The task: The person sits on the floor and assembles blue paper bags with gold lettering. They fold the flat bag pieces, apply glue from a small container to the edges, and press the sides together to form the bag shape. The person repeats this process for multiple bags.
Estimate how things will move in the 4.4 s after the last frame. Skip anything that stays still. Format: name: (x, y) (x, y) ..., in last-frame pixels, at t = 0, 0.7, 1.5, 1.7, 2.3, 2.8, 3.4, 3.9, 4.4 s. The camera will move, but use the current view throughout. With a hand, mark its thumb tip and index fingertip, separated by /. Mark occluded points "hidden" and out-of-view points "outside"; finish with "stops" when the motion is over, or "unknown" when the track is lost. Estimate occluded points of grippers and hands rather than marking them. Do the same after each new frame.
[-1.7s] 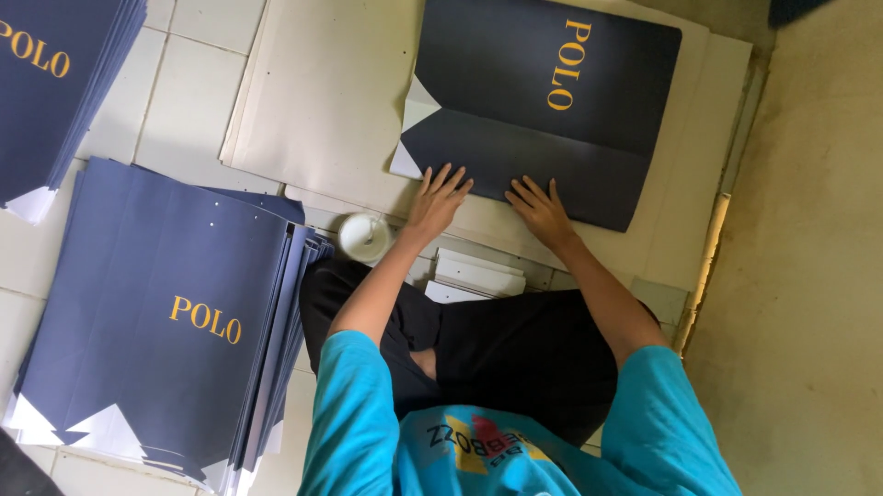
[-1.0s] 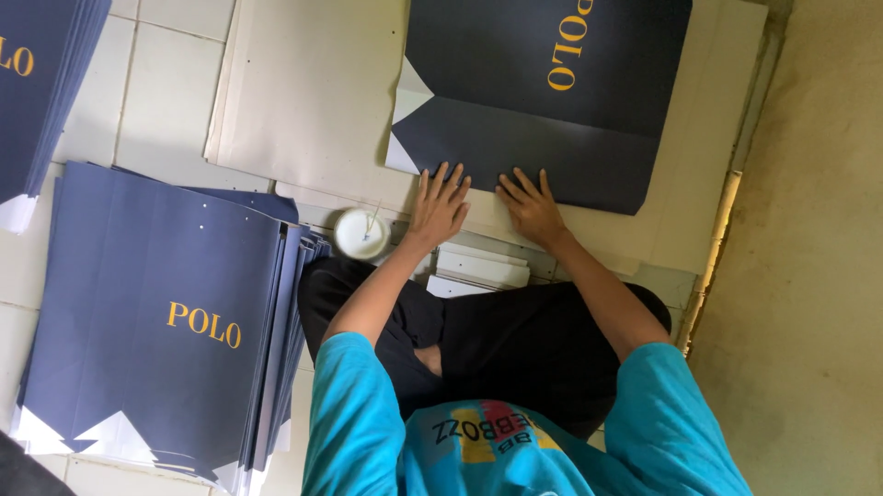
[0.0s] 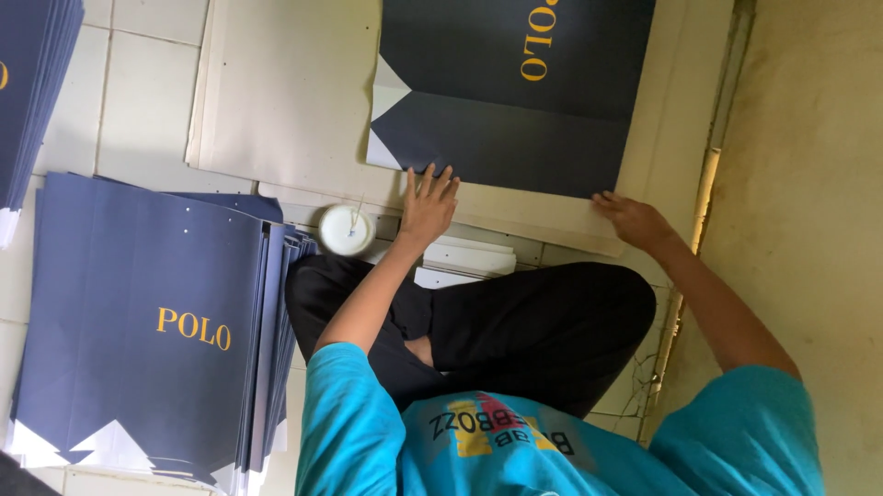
small black creasing tool: hidden hidden hidden hidden (505, 192) (492, 194) (466, 202) (579, 180) hidden
left hand: (457, 200)/(458, 180) (466, 218)/(479, 199) (427, 174)/(426, 160) (429, 168)/(429, 160) (433, 215)/(434, 212) (438, 210)/(442, 198) (431, 224)/(445, 213) (439, 221)/(452, 213) (446, 210)/(459, 198)
right hand: (615, 213)/(595, 205) (522, 202)/(504, 191) (496, 173)/(490, 171) (500, 171)/(494, 170) (509, 196)/(499, 192) (497, 203)/(480, 201) (471, 216)/(459, 210) (585, 196)/(573, 192) (550, 204)/(532, 201)

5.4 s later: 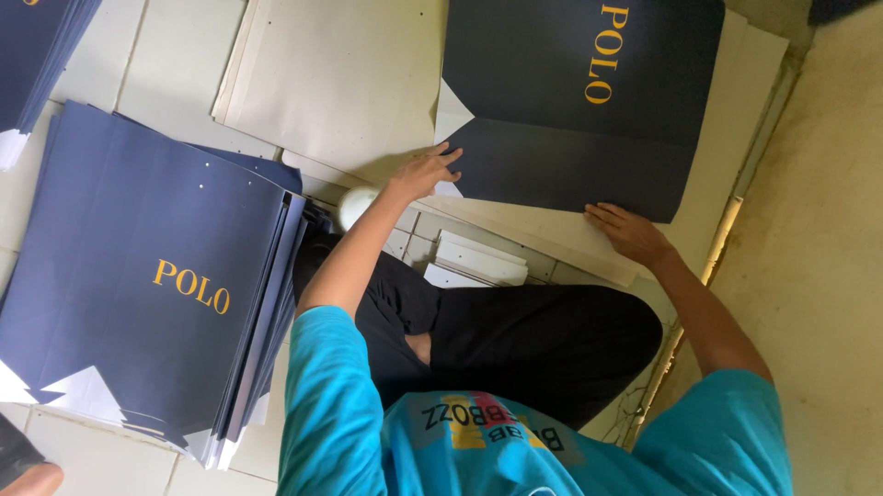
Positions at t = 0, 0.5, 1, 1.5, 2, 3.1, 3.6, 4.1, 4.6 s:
navy POLO paper bag: (577, 99) (582, 101) (585, 100) (586, 98) (587, 95) (571, 94) (539, 75) stops
small black creasing tool: hidden (560, 197) (503, 186) (472, 184) (453, 173) (616, 214) hidden hidden hidden
left hand: (432, 192)/(459, 176) (433, 196)/(464, 178) (437, 194)/(468, 176) (428, 179)/(469, 164) (445, 174)/(455, 159) (447, 191)/(463, 153) (474, 173)/(471, 151) stops
right hand: (606, 225)/(584, 215) (560, 206)/(529, 204) (505, 200)/(476, 197) (483, 198)/(456, 193) (460, 194)/(431, 188) (632, 230)/(599, 218) (513, 195)/(492, 181) (555, 203)/(538, 194) (609, 232)/(585, 221)

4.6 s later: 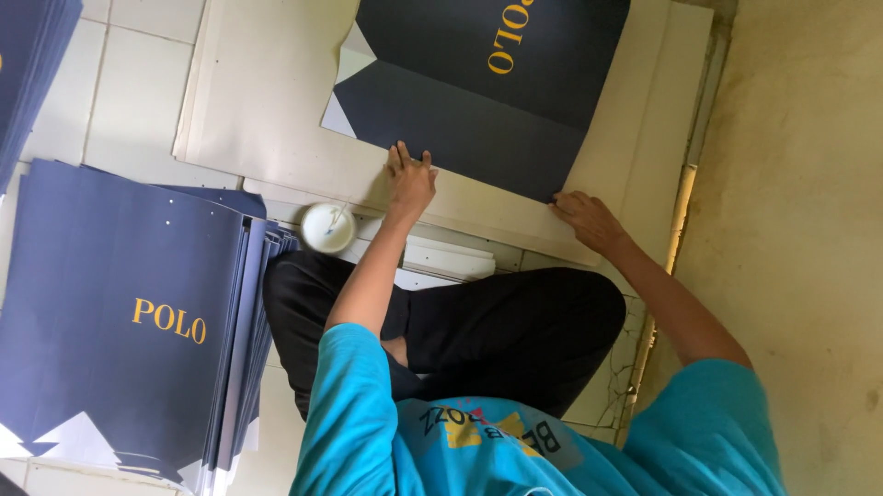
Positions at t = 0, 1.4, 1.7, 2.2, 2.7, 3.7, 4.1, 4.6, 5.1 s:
navy POLO paper bag: (480, 76) (474, 95) (462, 109) (480, 134) (481, 131) (544, 60) (507, 148) (507, 149) (519, 101)
left hand: (435, 172)/(425, 154) (481, 186)/(454, 174) (438, 211)/(414, 188) (436, 248)/(417, 229) (435, 257)/(417, 239) (483, 182)/(475, 172) (472, 188)/(482, 187) (486, 191)/(491, 188) (425, 185)/(432, 158)
right hand: (573, 213)/(549, 206) (515, 236)/(528, 216) (482, 214)/(492, 203) (466, 181)/(477, 151) (561, 117)/(577, 102) (604, 162)/(597, 174) (524, 209)/(526, 204) (524, 206)/(523, 202) (541, 203)/(537, 195)

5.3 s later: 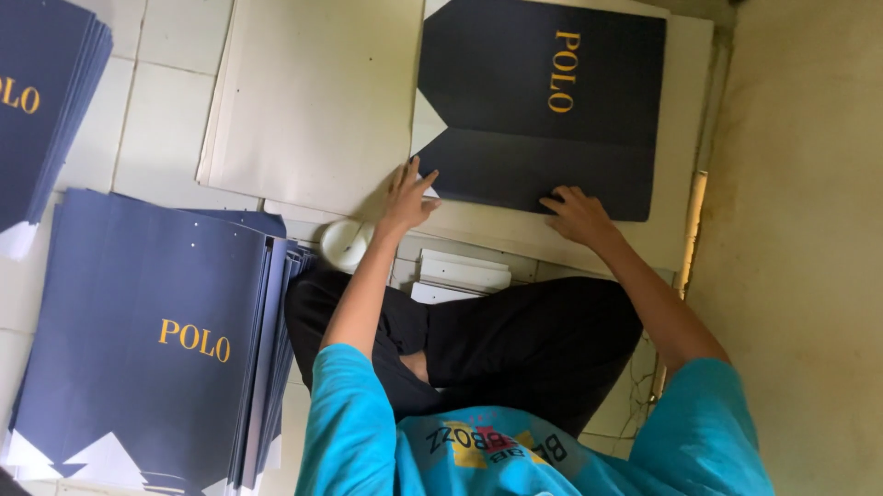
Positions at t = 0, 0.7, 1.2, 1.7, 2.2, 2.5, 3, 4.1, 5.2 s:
left hand: (439, 203)/(436, 172) (425, 164)/(433, 155) (445, 140)/(440, 113) (463, 132)/(465, 107) (480, 148)/(490, 129) (462, 142)/(475, 147) (455, 169)/(462, 175) (425, 208)/(425, 204) (406, 217)/(426, 198)
right hand: (546, 223)/(541, 204) (482, 179)/(478, 176) (494, 162)/(494, 156) (514, 159)/(516, 157) (502, 163)/(508, 150) (496, 164)/(499, 154) (480, 174)/(477, 171) (579, 225)/(554, 217) (443, 217)/(417, 212)

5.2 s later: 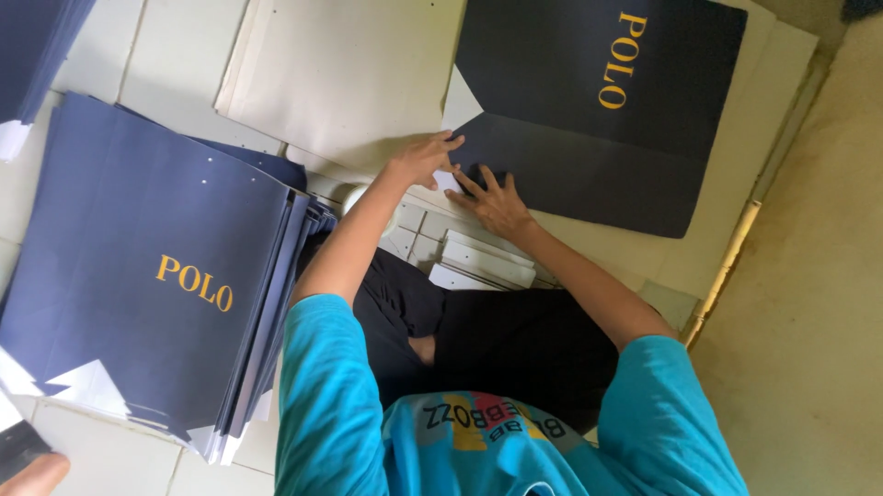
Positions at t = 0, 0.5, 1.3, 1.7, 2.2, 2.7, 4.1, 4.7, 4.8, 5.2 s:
navy POLO paper bag: (590, 107) (585, 98) (517, 65) (517, 66) (521, 64) (518, 78) (502, 97) stops
left hand: (431, 190)/(457, 173) (437, 183)/(462, 165) (488, 165)/(483, 148) (489, 168)/(483, 149) (513, 188)/(516, 168) (554, 157)/(559, 162) (532, 242)/(540, 189) (561, 244)/(555, 178) (572, 245)/(558, 177) (591, 240)/(562, 185)
right hand: (474, 200)/(448, 190) (616, 229)/(585, 215) (532, 198)/(512, 187) (568, 226)/(549, 215) (568, 213)/(567, 203) (626, 204)/(625, 198) (543, 205)/(547, 173) (580, 190)/(607, 170) (588, 185)/(609, 173) (596, 179)/(605, 172)

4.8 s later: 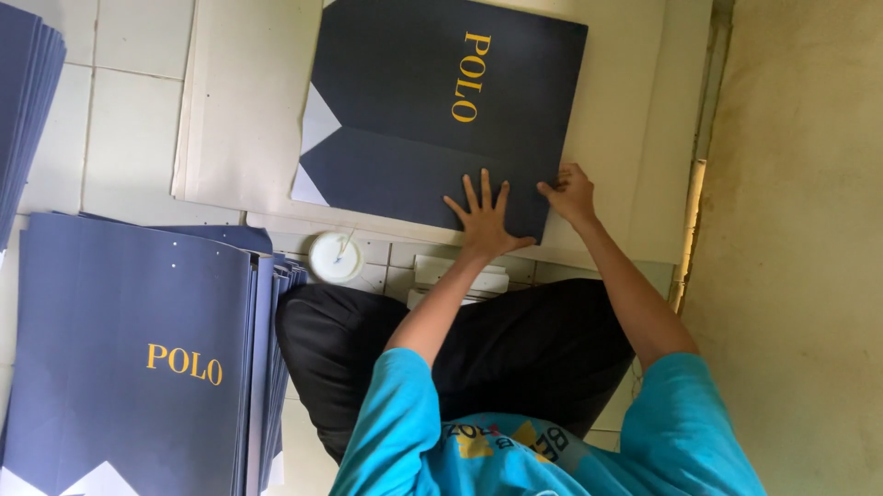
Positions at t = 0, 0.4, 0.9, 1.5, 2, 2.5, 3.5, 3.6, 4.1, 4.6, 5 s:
navy POLO paper bag: (441, 118) (438, 117) (540, 108) (605, 165) (574, 227) (584, 253) (618, 268) (617, 266) (598, 282) (589, 270) (608, 270)
small black creasing tool: hidden hidden (671, 148) hidden hidden hidden hidden hidden hidden hidden (871, 217)
left hand: (536, 243)/(506, 183) (553, 234)/(512, 189) (531, 186)/(510, 149) (425, 161)/(392, 125) (398, 215)/(386, 229) (420, 283)/(386, 227) (406, 346)/(458, 194) (398, 423)/(441, 205) (440, 392)/(410, 271) (437, 372)/(443, 285) (447, 395)/(466, 329)
right hand: (540, 182)/(557, 167) (545, 176)/(551, 167) (666, 135)/(680, 123) outside/(880, 192) (830, 275)/(806, 247) (727, 268)/(750, 249) (687, 282)/(797, 248) (679, 264)/(798, 234) (752, 322)/(810, 209) (782, 239)/(766, 194) (797, 172)/(810, 164)

